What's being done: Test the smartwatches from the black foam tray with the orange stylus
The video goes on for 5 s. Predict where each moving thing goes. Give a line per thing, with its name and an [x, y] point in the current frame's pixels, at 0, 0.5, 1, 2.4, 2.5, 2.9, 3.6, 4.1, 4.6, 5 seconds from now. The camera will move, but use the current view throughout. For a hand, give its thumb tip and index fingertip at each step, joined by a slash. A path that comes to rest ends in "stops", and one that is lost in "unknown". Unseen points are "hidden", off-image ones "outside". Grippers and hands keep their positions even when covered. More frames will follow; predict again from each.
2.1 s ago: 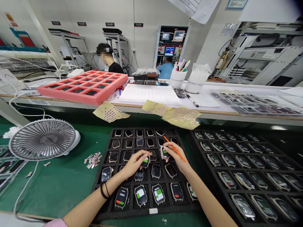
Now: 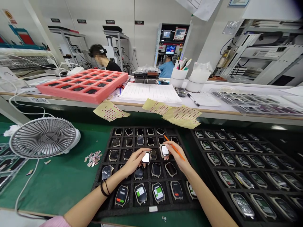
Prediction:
left hand: [147, 152]/[151, 150] [150, 157]/[150, 147] [150, 156]/[151, 152] [150, 160]/[150, 148] [150, 159]/[150, 147] [150, 157]/[150, 148] [150, 157]/[151, 147] [148, 152]/[150, 151] stops
right hand: [166, 145]/[163, 145] [162, 150]/[162, 142] stops

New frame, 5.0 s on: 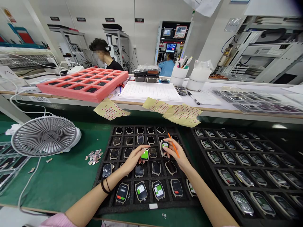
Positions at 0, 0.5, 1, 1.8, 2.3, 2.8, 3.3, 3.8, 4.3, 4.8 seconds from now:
orange stylus: [174, 146] [174, 146] [173, 145] [165, 152] [164, 153] [166, 158] [166, 159] [163, 157] [163, 157] [173, 150]
silver smartwatch: [145, 154] [145, 154] [145, 154] [152, 158] [150, 159] [152, 161] [152, 162] [152, 162] [152, 161] [148, 155]
silver smartwatch: [165, 146] [165, 146] [164, 147] [156, 153] [155, 156] [158, 159] [158, 160] [158, 159] [158, 159] [153, 153]
left hand: [147, 149]/[150, 147] [147, 150]/[151, 147] [148, 150]/[150, 146] [152, 162]/[158, 150] [153, 162]/[155, 151] [158, 167]/[158, 153] [157, 168]/[159, 154] [157, 167]/[159, 153] [157, 167]/[160, 153] [154, 162]/[153, 148]
right hand: [163, 147]/[164, 142] [163, 148]/[164, 142] [164, 147]/[164, 142] [157, 153]/[153, 148] [154, 159]/[150, 148] [158, 163]/[152, 157] [157, 163]/[151, 155] [155, 165]/[150, 154] [156, 164]/[152, 155] [173, 145]/[161, 146]

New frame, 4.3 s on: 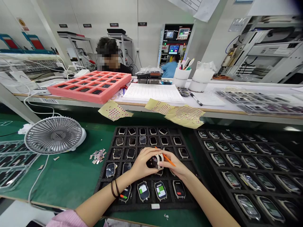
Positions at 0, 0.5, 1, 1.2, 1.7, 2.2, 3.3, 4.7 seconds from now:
orange stylus: [166, 157] [175, 150] [181, 156] [181, 156] [183, 158] [180, 159] [176, 153] [194, 169]
silver smartwatch: [155, 161] [151, 155] [151, 155] [151, 155] [152, 157] [153, 158] [151, 154] [111, 189]
silver smartwatch: [160, 160] [156, 154] [156, 156] [156, 156] [158, 157] [158, 158] [156, 154] [184, 170]
left hand: [159, 167]/[163, 153] [157, 162]/[156, 148] [157, 162]/[156, 149] [157, 163]/[156, 148] [158, 164]/[157, 150] [159, 165]/[158, 151] [157, 162]/[156, 149] [119, 191]/[123, 177]
right hand: [158, 164]/[154, 155] [175, 146]/[163, 146] [180, 146]/[171, 158] [180, 146]/[171, 158] [181, 149]/[171, 161] [178, 150]/[168, 162] [166, 149]/[167, 154] [184, 165]/[192, 171]

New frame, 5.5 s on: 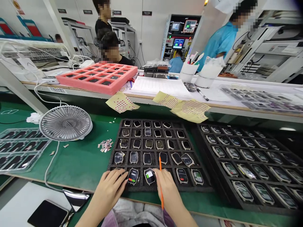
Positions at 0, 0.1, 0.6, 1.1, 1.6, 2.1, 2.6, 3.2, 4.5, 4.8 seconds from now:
orange stylus: [161, 183] [157, 179] [151, 179] [174, 151] [172, 139] [169, 141] stops
silver smartwatch: [133, 177] [134, 177] [136, 178] [144, 148] [152, 139] [151, 140] stops
silver smartwatch: [150, 177] [149, 176] [147, 178] [162, 152] [162, 140] stops
left hand: [125, 181]/[130, 174] [129, 178]/[134, 171] [136, 190]/[140, 174] [147, 155]/[147, 143] [153, 139]/[153, 133] [154, 144]/[153, 135] stops
right hand: [159, 176]/[151, 172] [158, 175]/[149, 167] [144, 173]/[141, 174] [164, 146]/[157, 146] [165, 138]/[160, 132] stops

